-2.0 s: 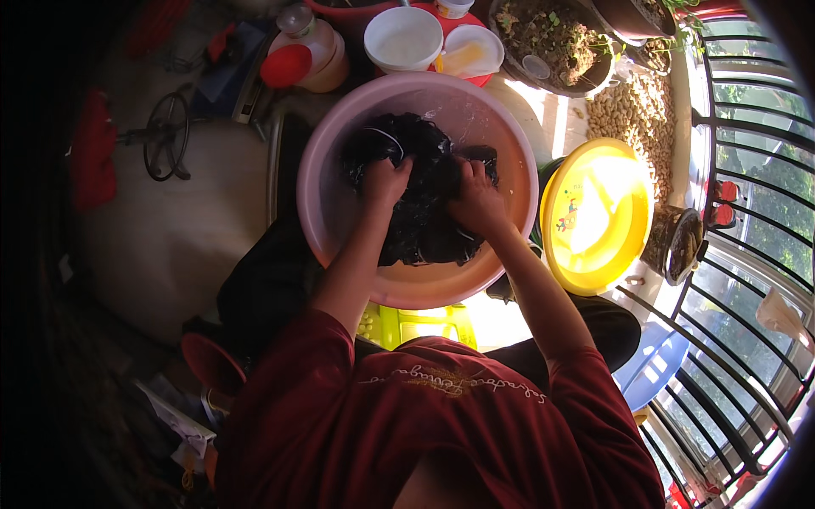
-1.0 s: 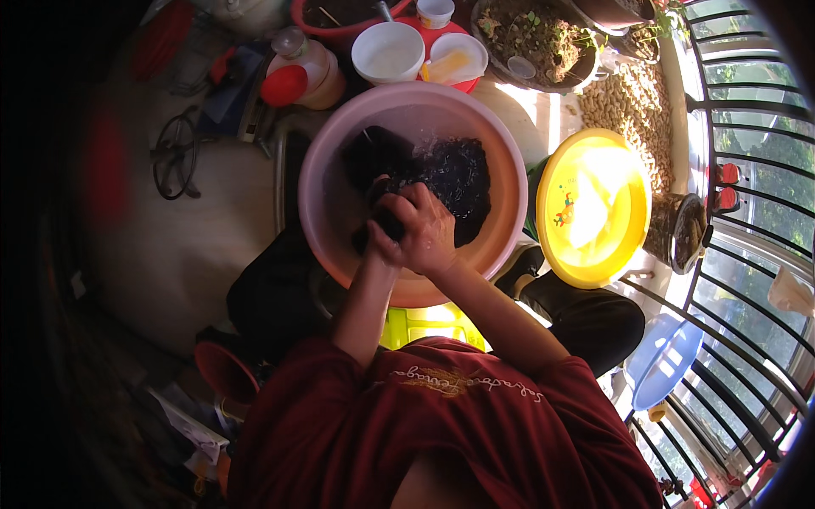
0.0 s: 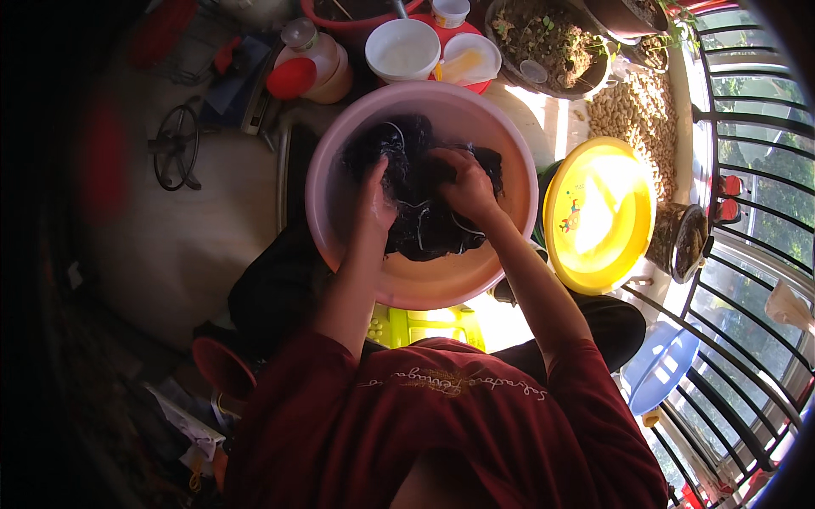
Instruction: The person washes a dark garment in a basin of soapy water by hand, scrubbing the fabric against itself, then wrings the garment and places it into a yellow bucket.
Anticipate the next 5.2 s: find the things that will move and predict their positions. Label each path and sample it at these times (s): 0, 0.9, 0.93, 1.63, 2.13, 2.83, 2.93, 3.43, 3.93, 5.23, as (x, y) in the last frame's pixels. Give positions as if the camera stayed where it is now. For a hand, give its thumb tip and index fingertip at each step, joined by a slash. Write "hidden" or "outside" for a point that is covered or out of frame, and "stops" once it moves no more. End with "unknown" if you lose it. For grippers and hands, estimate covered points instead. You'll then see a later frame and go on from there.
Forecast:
left hand: (385, 155)/(402, 153) (410, 167)/(417, 162) (412, 167)/(415, 162) (400, 143)/(431, 145) (396, 175)/(421, 171) (417, 163)/(389, 153) (419, 153)/(399, 152) (400, 169)/(430, 172) (416, 168)/(414, 161) (413, 178)/(422, 180)
right hand: (444, 187)/(434, 158) (450, 173)/(462, 160) (454, 177)/(467, 158) (419, 235)/(413, 200) (408, 197)/(422, 182) (447, 200)/(435, 166) (448, 193)/(439, 163) (400, 261)/(393, 231) (451, 184)/(464, 163) (435, 178)/(448, 177)

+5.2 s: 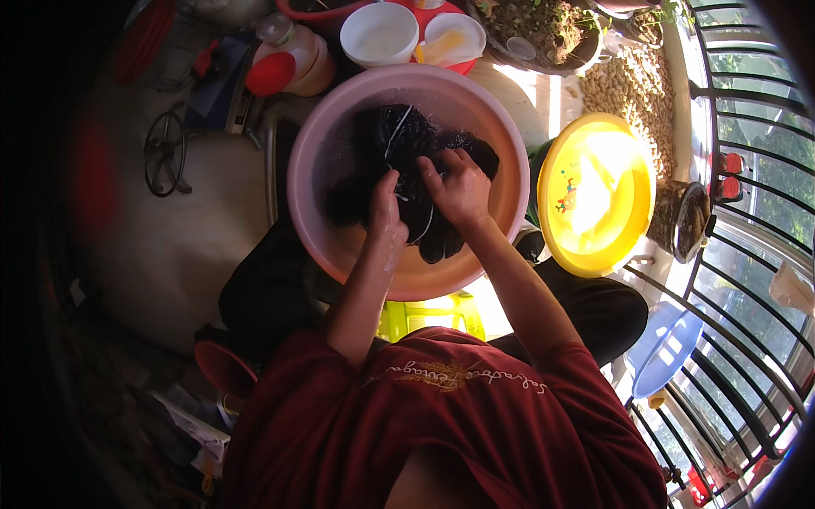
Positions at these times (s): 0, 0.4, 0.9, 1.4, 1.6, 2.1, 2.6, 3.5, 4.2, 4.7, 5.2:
dark garment with white drawstring: (413, 176) (418, 176) (409, 164) (407, 160) (419, 178) (404, 173) (412, 174) (408, 186) (413, 169) (413, 185) (409, 180)
left hand: (399, 164)/(409, 166) (414, 156)/(393, 155) (391, 137)/(421, 139) (396, 161)/(413, 162) (398, 155)/(419, 156) (361, 165)/(399, 169) (380, 152)/(424, 143) (389, 139)/(377, 129) (389, 153)/(419, 147) (382, 123)/(388, 109) (376, 126)/(386, 118)
right hand: (421, 164)/(435, 162) (446, 200)/(441, 162) (429, 218)/(408, 189) (413, 183)/(424, 172) (447, 178)/(455, 167) (416, 165)/(415, 134) (386, 260)/(372, 222) (416, 178)/(427, 130) (382, 237)/(375, 202) (428, 167)/(448, 134) (428, 177)/(424, 142)

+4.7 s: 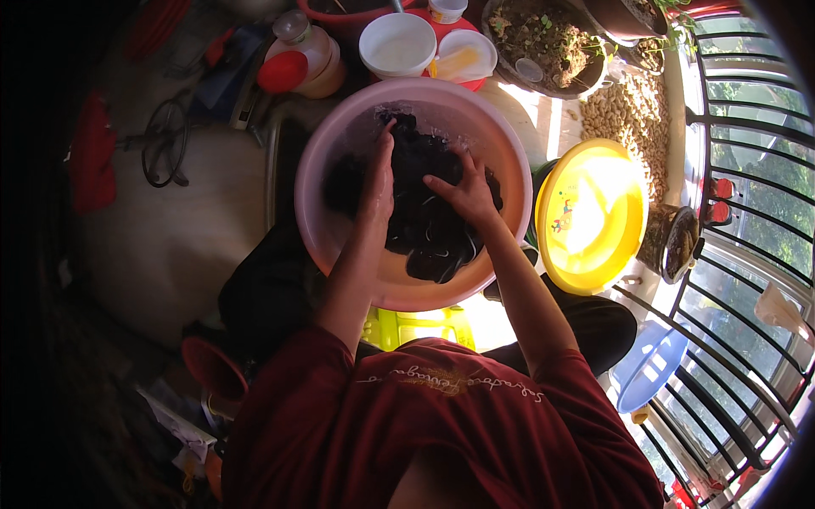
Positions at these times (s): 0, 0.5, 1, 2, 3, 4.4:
left hand: (392, 133)/(397, 119) (383, 136)/(393, 128) (395, 161)/(427, 157) (409, 162)/(408, 140) (398, 169)/(403, 157) (397, 168)/(411, 158)
right hand: (432, 180)/(453, 150) (433, 191)/(431, 156) (381, 263)/(377, 232) (432, 193)/(437, 155) (431, 163)/(443, 158) (376, 220)/(392, 187)

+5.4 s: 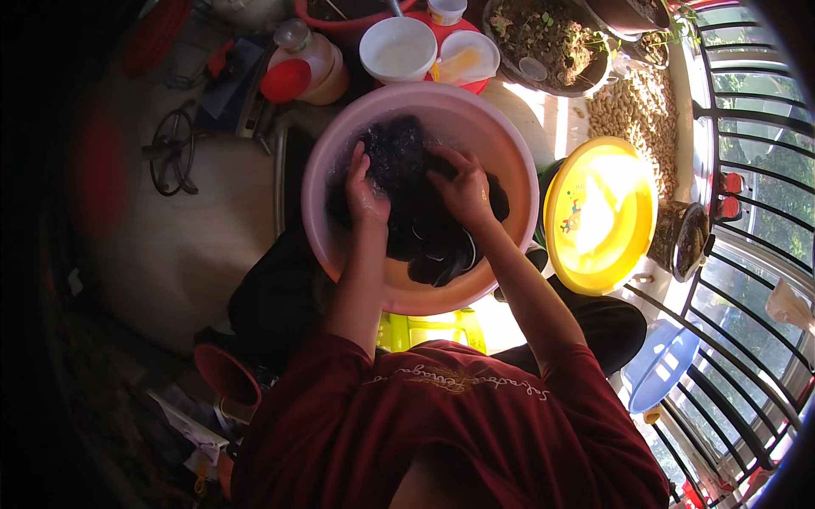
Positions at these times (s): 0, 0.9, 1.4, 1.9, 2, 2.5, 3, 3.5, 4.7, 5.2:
dark garment with white drawstring: (416, 199) (422, 203) (418, 206) (425, 197) (421, 187) (420, 201) (420, 204) (427, 184) (428, 185) (420, 183)
left hand: (363, 154)/(363, 139) (365, 142)/(385, 130) (397, 158)/(390, 139) (398, 176)/(414, 162) (395, 172)/(412, 162) (393, 139)/(391, 120) (369, 146)/(379, 134) (389, 166)/(417, 161) (378, 149)/(408, 138) (393, 160)/(409, 155)
right hand: (432, 178)/(431, 155) (442, 159)/(459, 145) (439, 184)/(428, 157) (379, 267)/(373, 240) (383, 236)/(389, 208) (443, 174)/(450, 146) (437, 172)/(429, 157) (379, 232)/(384, 202) (406, 242)/(386, 218) (403, 187)/(418, 170)

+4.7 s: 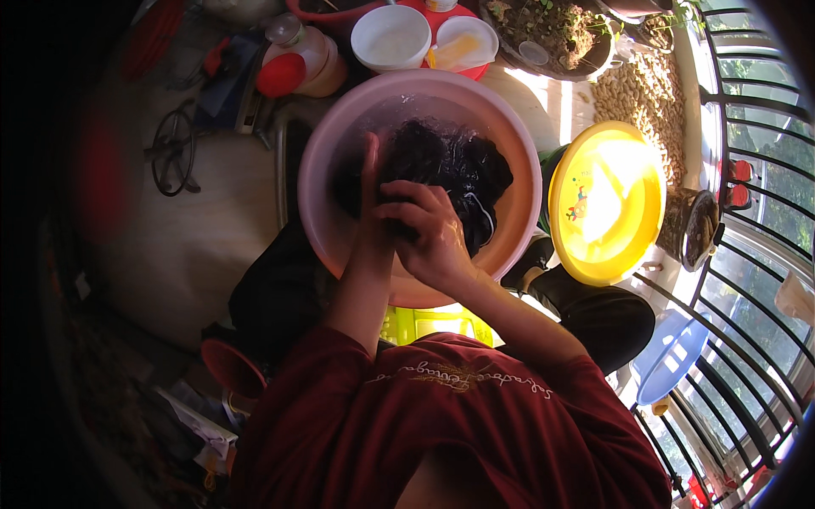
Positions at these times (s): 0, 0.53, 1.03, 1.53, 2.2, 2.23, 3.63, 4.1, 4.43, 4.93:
dark garment with white drawstring: (425, 174) (416, 173) (419, 186) (421, 176) (426, 210) (424, 207) (420, 180) (430, 191) (423, 194) (417, 173)
left hand: (373, 140)/(403, 127) (388, 149)/(405, 144) (403, 159)/(377, 124) (417, 181)/(418, 173) (376, 154)/(463, 184) (367, 150)/(456, 181) (389, 138)/(430, 142) (402, 148)/(417, 140) (412, 145)/(411, 147) (390, 140)/(424, 133)
right hand: (403, 234)/(381, 210) (399, 178)/(415, 159) (438, 190)/(422, 150) (442, 174)/(447, 136) (449, 207)/(429, 146) (448, 202)/(428, 148) (399, 253)/(398, 208) (444, 150)/(460, 132) (437, 182)/(435, 152) (399, 228)/(410, 191)

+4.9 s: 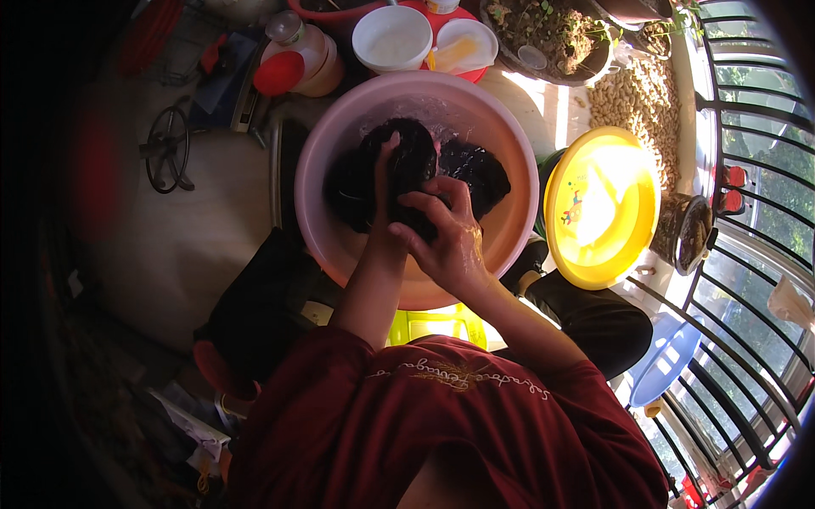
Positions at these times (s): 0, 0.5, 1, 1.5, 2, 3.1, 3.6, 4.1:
dark garment with white drawstring: (414, 176) (423, 195) (419, 198) (412, 174) (423, 194) (405, 180) (421, 193) (418, 183)
left hand: (387, 141)/(422, 135) (401, 157)/(416, 150) (409, 148)/(407, 149) (390, 147)/(418, 145) (399, 154)/(416, 146) (392, 166)/(418, 154) (411, 144)/(414, 148) (405, 136)/(434, 133)
right hand: (396, 230)/(408, 193) (442, 149)/(454, 139) (442, 179)/(437, 152) (391, 242)/(379, 223) (440, 158)/(452, 139) (389, 202)/(398, 172) (439, 170)/(450, 147) (416, 201)/(420, 175)

